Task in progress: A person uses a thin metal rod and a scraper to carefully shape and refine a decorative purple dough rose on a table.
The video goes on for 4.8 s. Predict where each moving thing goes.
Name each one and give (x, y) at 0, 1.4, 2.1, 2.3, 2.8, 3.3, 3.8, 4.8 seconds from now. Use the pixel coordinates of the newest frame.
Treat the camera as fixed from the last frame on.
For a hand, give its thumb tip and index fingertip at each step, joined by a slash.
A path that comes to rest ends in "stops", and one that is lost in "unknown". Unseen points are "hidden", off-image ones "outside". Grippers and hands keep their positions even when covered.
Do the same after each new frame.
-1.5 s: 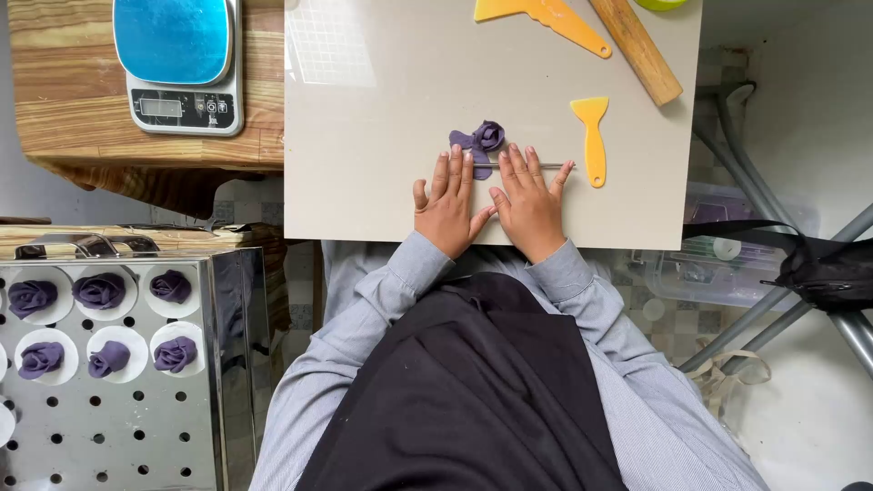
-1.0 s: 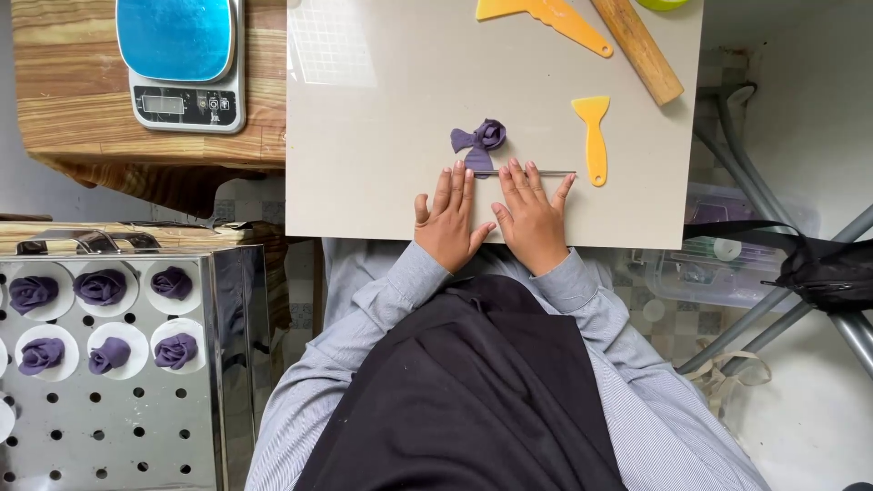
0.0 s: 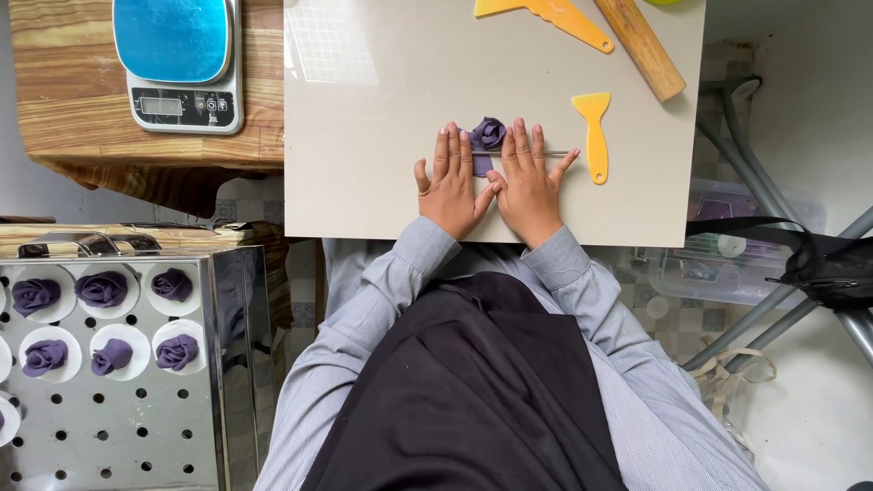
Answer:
thin metal rod: (516, 153) (516, 155) (517, 165) (516, 170) (517, 167) (514, 173) (512, 174) (514, 185)
left hand: (502, 184)/(464, 136) (509, 182)/(464, 132) (500, 207)/(465, 155) (499, 216)/(465, 165) (498, 216)/(462, 164) (496, 203)/(464, 151) (491, 214)/(461, 164) (491, 224)/(461, 172)
right hand: (488, 171)/(507, 130) (488, 177)/(514, 129) (484, 201)/(507, 153) (483, 210)/(505, 164) (488, 202)/(508, 161) (485, 205)/(495, 164) (500, 197)/(518, 158) (492, 221)/(506, 180)

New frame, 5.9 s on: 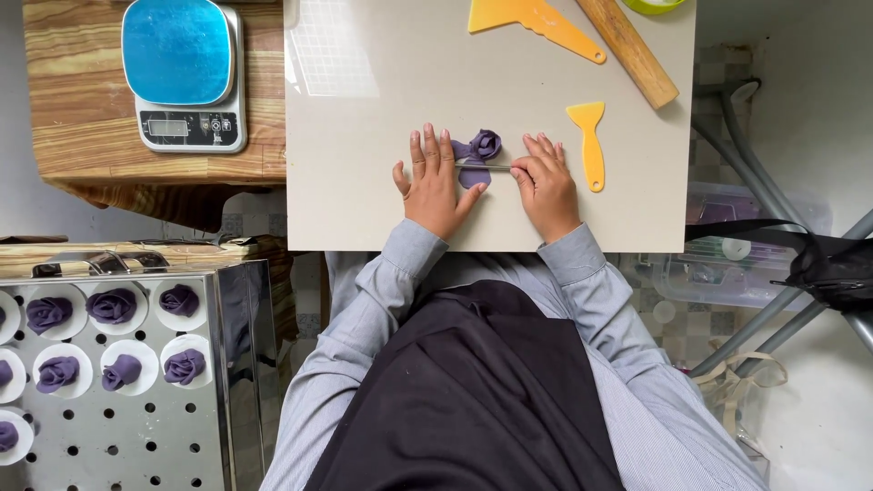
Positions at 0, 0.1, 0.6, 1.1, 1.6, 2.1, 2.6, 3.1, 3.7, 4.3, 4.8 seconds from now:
left hand: (487, 186)/(445, 135) (481, 184)/(441, 133) (484, 183)/(439, 132) (482, 180)/(442, 134) (470, 178)/(444, 134) (470, 180)/(447, 134) (479, 181)/(445, 135) (447, 163)/(444, 135) (455, 161)/(456, 159) (460, 149)/(450, 146) (457, 152)/(453, 152)

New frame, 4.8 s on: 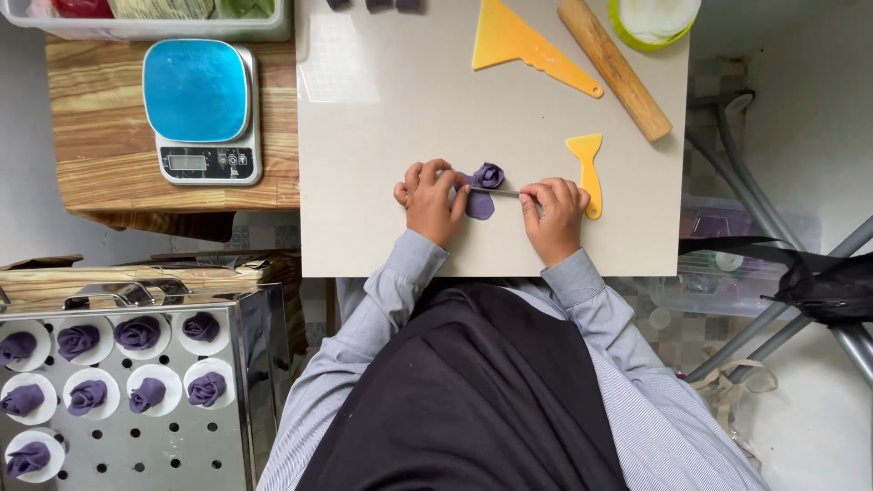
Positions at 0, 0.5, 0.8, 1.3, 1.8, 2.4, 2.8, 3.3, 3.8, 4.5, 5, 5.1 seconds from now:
left hand: (465, 186)/(461, 187) (466, 188)/(462, 188) (469, 186)/(462, 188) (468, 191)/(462, 192) (464, 202)/(462, 202) (466, 211)/(464, 209) (474, 205)/(466, 198) (483, 210)/(466, 186) (493, 213)/(470, 177) (479, 210)/(468, 180) (471, 210)/(469, 181) (469, 208)/(467, 181)

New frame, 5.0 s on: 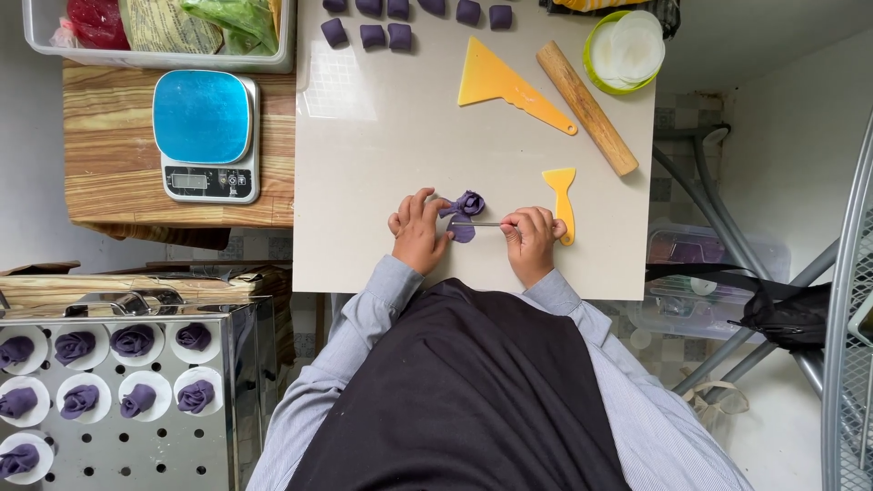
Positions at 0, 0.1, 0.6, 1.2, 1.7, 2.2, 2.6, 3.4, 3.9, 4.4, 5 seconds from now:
thin metal rod: (499, 224) (500, 224) (499, 226) (497, 227) (491, 224) (492, 222) (492, 230) (546, 208) (534, 162) stops
left hand: (449, 235)/(447, 210) (447, 234)/(445, 209) (447, 229)/(443, 213) (451, 227)/(448, 226) (442, 213)/(438, 214) (451, 215)/(444, 215) (451, 230)/(446, 229) (456, 249)/(447, 233) (463, 244)/(451, 238) (461, 243)/(451, 237) (442, 222)/(437, 225)
right hand: (503, 224)/(505, 225) (503, 224)/(505, 225) (502, 224)/(504, 227) (496, 226)/(500, 227) (494, 221)/(499, 223) (494, 222)/(500, 223) (490, 232)/(494, 233) (535, 208)/(540, 207) (519, 159)/(528, 158) (510, 166)/(521, 159) (454, 244)/(463, 241)

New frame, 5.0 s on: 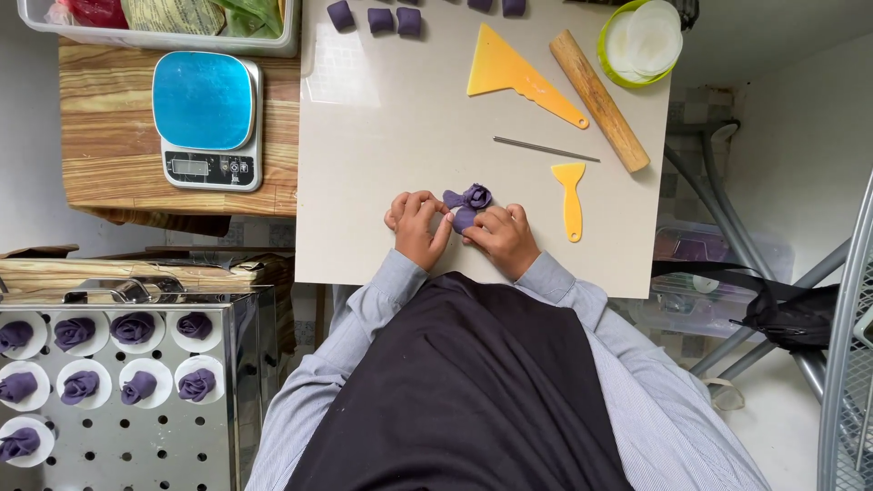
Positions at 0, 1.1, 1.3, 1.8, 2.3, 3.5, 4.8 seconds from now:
small yellow scraper: (570, 198) (570, 198) (570, 198) (570, 198) (570, 198) (568, 196) (480, 248)
left hand: (450, 214)/(444, 217) (457, 226)/(454, 225) (457, 229)/(456, 222) (461, 232)/(457, 229) (466, 229)/(462, 225) (471, 225)/(472, 227) (449, 239)/(457, 222)
right hand: (462, 237)/(471, 234) (463, 236)/(469, 230) (462, 234)/(470, 231) (466, 231)/(472, 226) (470, 228)/(475, 224) (566, 219)/(588, 205) (485, 270)/(488, 268)

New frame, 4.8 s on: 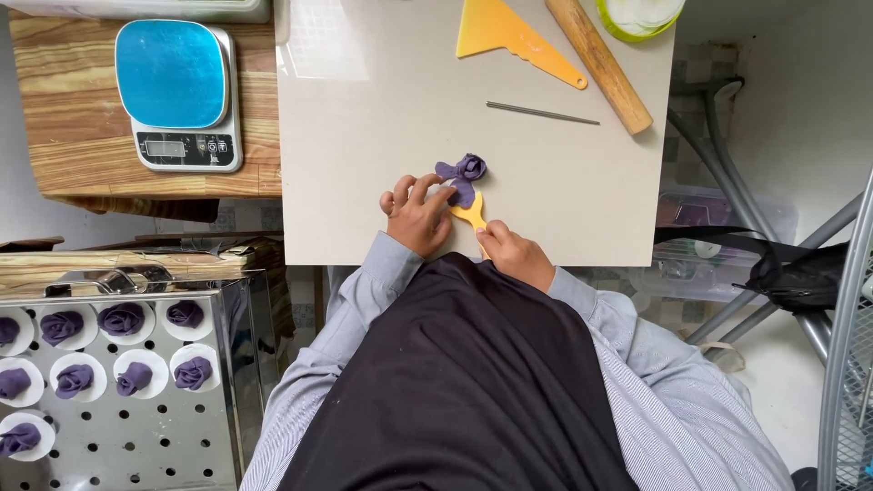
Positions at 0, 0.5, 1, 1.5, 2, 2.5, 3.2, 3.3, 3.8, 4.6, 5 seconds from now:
small yellow scraper: (476, 220) (470, 214) (488, 229) (530, 194) (540, 198) stops
left hand: (443, 212)/(451, 193) (442, 206)/(451, 185) (446, 186)/(450, 191) (448, 184)/(450, 186) (450, 183)/(451, 183) (451, 185)/(451, 183) (452, 187)/(452, 183) (451, 188)/(451, 184) (453, 187)/(451, 184) (450, 181)/(452, 184) (446, 174)/(452, 177)
right hand: (482, 243)/(485, 240) (469, 234)/(470, 227) (500, 242)/(493, 230) (533, 223)/(536, 205) (467, 197)/(475, 183) (469, 186)/(474, 184) (466, 190)/(471, 183) (465, 190)/(471, 183) (466, 190)/(471, 186) (473, 180)/(473, 178) (476, 183)/(475, 182)

